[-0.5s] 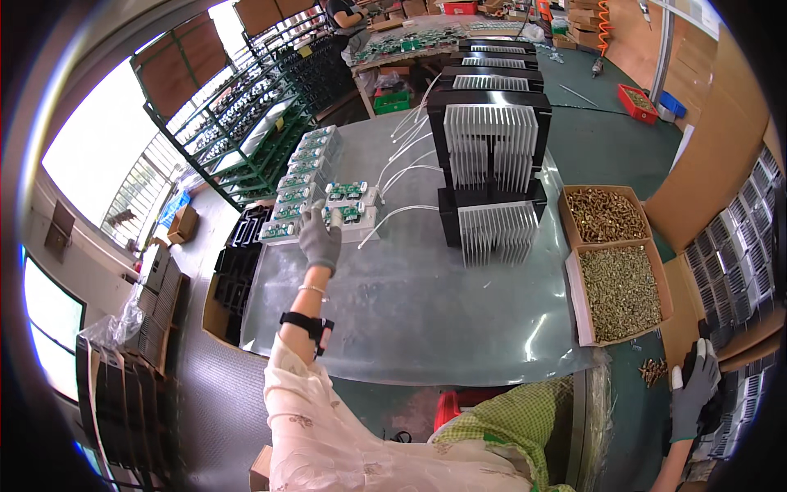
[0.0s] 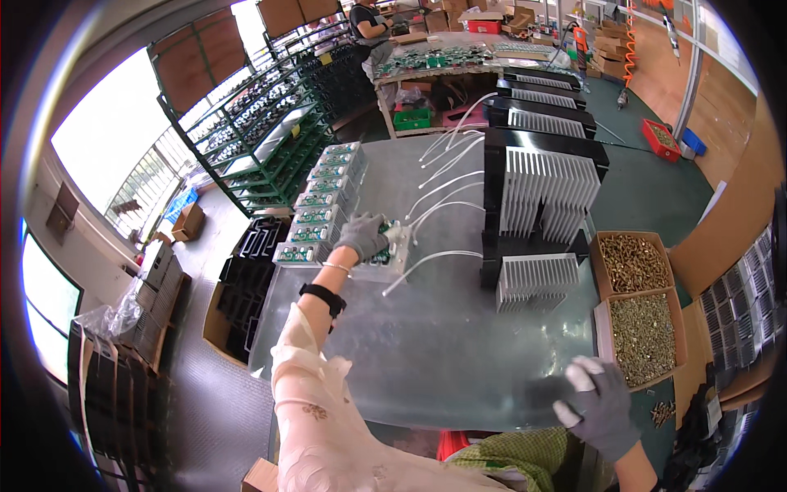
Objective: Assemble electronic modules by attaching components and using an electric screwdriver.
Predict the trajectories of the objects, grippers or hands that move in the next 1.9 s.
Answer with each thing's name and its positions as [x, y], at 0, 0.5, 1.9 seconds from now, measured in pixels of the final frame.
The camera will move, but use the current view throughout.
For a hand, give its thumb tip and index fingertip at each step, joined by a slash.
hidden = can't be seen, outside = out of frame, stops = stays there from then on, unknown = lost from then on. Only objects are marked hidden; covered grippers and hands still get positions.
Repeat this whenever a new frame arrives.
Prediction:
aluminium module with green circuit board: [375, 260] [397, 350] [433, 390]
aluminium module with green circuit board: [382, 232] [402, 316] [438, 356]
left hand: [394, 234]/[383, 224] [400, 318]/[404, 293] [424, 345]/[428, 334]
right hand: [558, 404]/[571, 369] [414, 366]/[406, 305] [451, 407]/[438, 368]

